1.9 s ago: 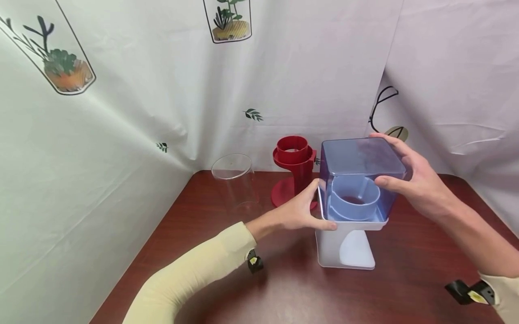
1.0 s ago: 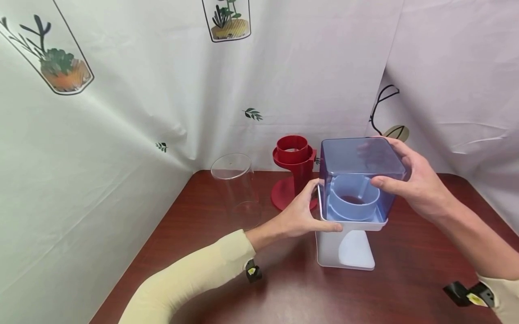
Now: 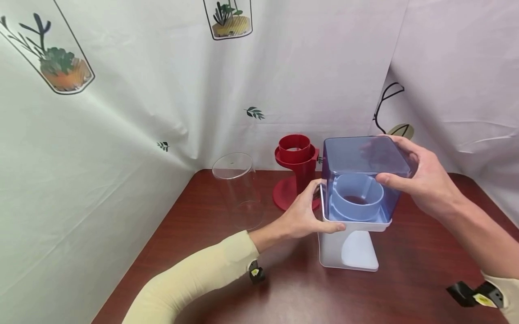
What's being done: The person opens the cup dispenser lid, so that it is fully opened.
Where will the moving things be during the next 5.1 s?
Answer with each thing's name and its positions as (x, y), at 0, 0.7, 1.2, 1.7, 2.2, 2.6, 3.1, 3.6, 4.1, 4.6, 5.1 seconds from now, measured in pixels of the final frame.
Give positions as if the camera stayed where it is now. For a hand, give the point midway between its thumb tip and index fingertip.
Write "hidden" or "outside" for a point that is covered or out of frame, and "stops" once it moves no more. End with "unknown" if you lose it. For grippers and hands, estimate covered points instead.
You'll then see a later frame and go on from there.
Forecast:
translucent blue square dispenser lid: (364, 174) (366, 176) (366, 175) (367, 175) (367, 177) (367, 174) (371, 171) (382, 176) (384, 178) (389, 172) (399, 167)
right hand: (374, 158) (377, 161) (378, 158) (378, 159) (377, 160) (379, 156) (381, 158) (395, 157) (398, 160) (407, 155) (423, 147)

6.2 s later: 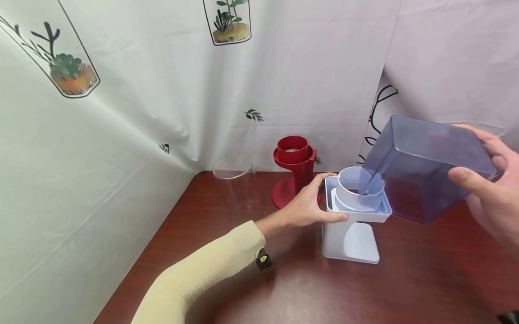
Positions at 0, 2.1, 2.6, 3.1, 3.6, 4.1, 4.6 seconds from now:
translucent blue square dispenser lid: (427, 168) (457, 209) (439, 224) (433, 235) (430, 241) stops
white cup dispenser base: (355, 216) (360, 192) (360, 190) (358, 186) (357, 183) (357, 181) (356, 180)
left hand: (341, 197) (350, 174) (349, 174) (347, 171) (345, 168) (346, 164) (346, 160)
right hand: (451, 147) (482, 194) (459, 209) (452, 221) (450, 227) (449, 232) (449, 232)

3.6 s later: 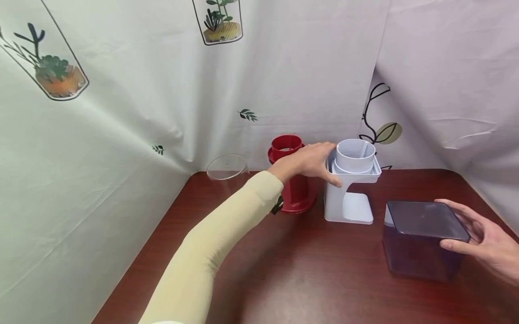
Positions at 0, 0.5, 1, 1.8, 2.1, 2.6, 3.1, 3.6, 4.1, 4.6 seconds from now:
left hand: (339, 167) (340, 163) (340, 158) (338, 154) (338, 153) (335, 150) (324, 128) (300, 119) (277, 117) (255, 122)

